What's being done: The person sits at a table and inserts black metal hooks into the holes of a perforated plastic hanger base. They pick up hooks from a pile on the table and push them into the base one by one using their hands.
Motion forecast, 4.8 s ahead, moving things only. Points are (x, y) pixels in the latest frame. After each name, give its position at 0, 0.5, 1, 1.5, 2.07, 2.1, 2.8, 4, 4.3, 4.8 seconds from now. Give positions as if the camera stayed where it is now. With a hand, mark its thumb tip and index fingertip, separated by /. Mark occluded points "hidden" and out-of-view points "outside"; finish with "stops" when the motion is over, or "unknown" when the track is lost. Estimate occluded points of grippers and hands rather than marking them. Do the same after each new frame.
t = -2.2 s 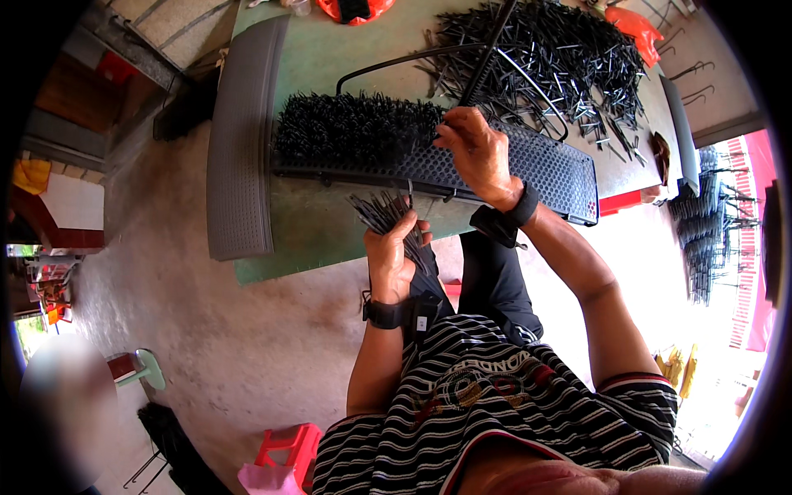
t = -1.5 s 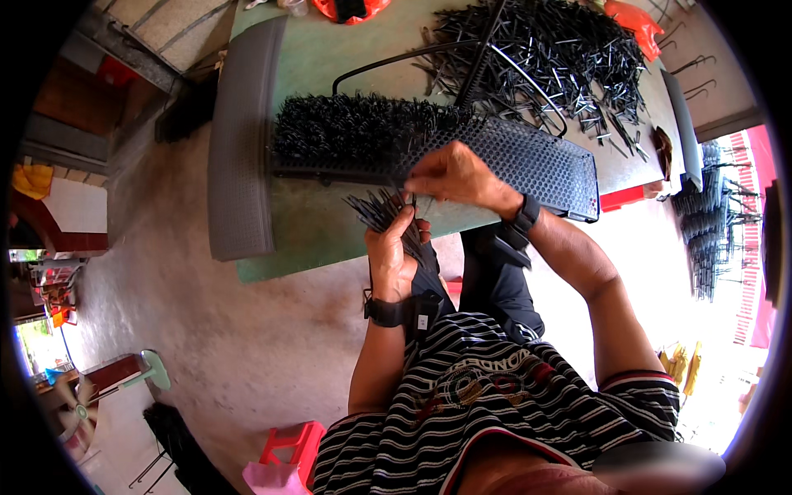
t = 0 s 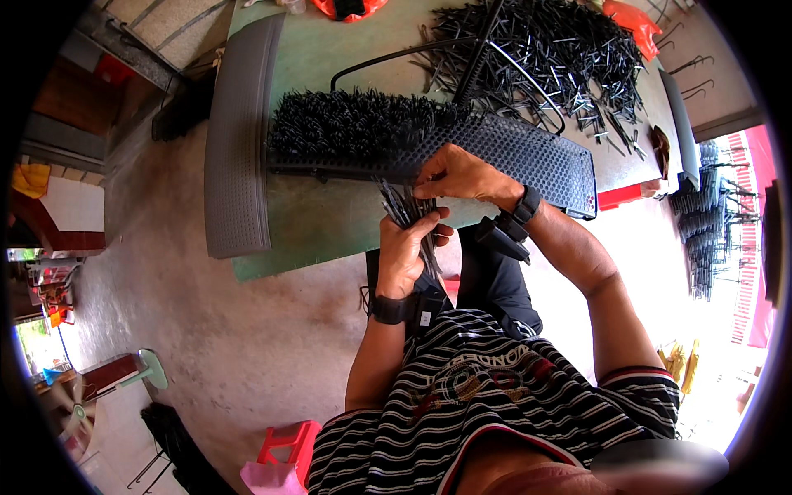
bundle of black metal hooks: (412, 217) (409, 218) (407, 219) (420, 217) (412, 219) (413, 219) (421, 221) (440, 215) (446, 213) (435, 205)
left hand: (436, 213)/(433, 203) (431, 218)/(429, 208) (430, 219)/(428, 213) (441, 223)/(437, 220) (432, 224)/(430, 221) (432, 224)/(430, 221) (437, 228)/(435, 226) (460, 216)/(453, 210) (459, 213)/(458, 198) (462, 210)/(453, 199)
right hand: (423, 193)/(419, 186) (434, 120)/(434, 114) (406, 142)/(405, 136) (424, 126)/(419, 127) (411, 149)/(407, 141) (409, 152)/(405, 145) (439, 125)/(440, 118) (440, 190)/(446, 191) (453, 180)/(453, 191) (442, 194)/(456, 175)

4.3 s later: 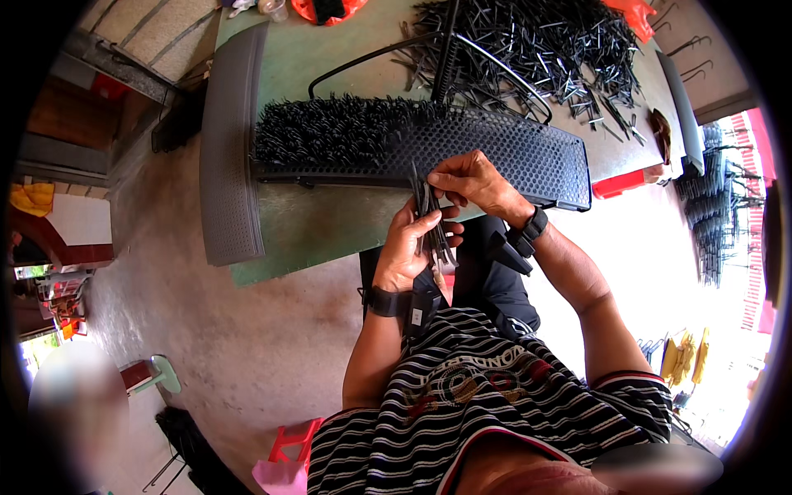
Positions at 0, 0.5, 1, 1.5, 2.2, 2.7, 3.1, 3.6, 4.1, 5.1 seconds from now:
bundle of black metal hooks: (428, 213) (418, 205) (409, 207) (409, 209) (402, 205) (399, 204) stops
single black metal hook: hidden hidden hidden hidden hidden hidden hidden (431, 176) (417, 117) hidden
left hand: (441, 213)/(440, 196) (445, 208)/(436, 198) (429, 202)/(430, 194) (431, 208)/(426, 195) (418, 200)/(413, 187) (414, 196)/(413, 189) (414, 200)/(416, 195) (422, 201)/(419, 195) (416, 205)/(411, 197) (419, 204)/(413, 200)
right hand: (433, 179)/(435, 190) (423, 194)/(438, 174) (432, 182)/(423, 176) (429, 172)/(418, 167) (443, 231)/(433, 218) (441, 227)/(422, 212) (441, 200)/(435, 185) (437, 145)/(437, 139) (424, 116)/(426, 107) (441, 111)/(443, 100)

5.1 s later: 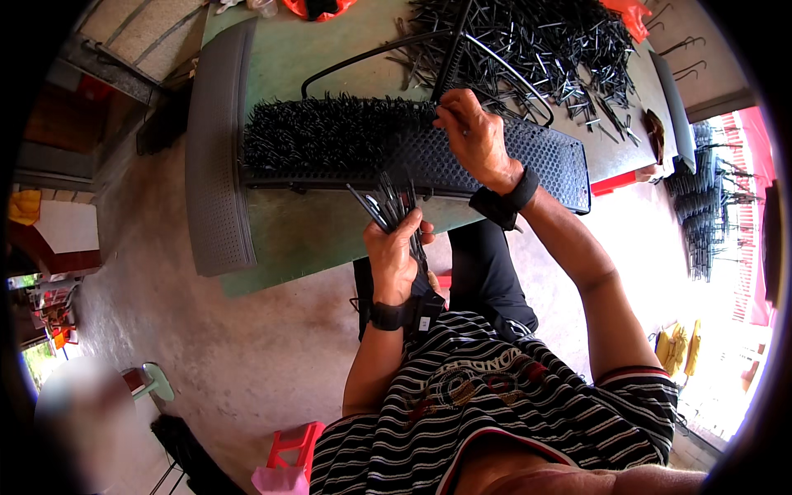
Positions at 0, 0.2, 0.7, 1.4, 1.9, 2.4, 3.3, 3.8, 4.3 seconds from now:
bundle of black metal hooks: (395, 212) (394, 211) (402, 210) (398, 212) (411, 208) (413, 209) (397, 213) (405, 210) (403, 209)
left hand: (419, 210)/(413, 206) (419, 209)/(413, 204) (426, 208)/(422, 200) (418, 210)/(414, 200) (432, 212)/(429, 206) (431, 214)/(432, 207) (417, 214)/(416, 212) (423, 208)/(419, 199) (420, 207)/(422, 200)
right hand: (443, 113)/(446, 101) (438, 115)/(436, 108) (442, 125)/(441, 115) (428, 123)/(431, 117) (426, 155)/(427, 155) (428, 151)/(428, 147) (421, 125)/(419, 117) (423, 160)/(427, 163) (430, 116)/(435, 106)

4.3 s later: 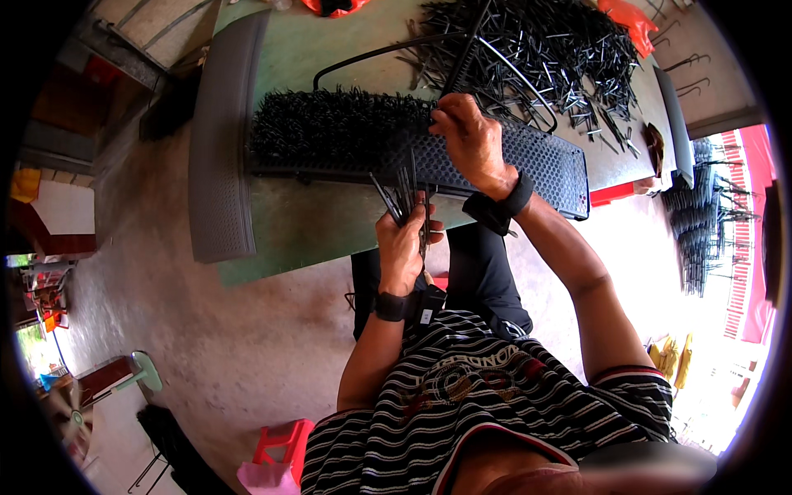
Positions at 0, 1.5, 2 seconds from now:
bundle of black metal hooks: (406, 205) (422, 203) (422, 202)
single black metal hook: hidden (429, 152) (423, 131)
left hand: (423, 205)/(424, 198) (436, 212)/(440, 202) (437, 209)/(442, 203)
right hand: (438, 115)/(443, 105) (444, 126)/(442, 125) (429, 119)/(435, 109)

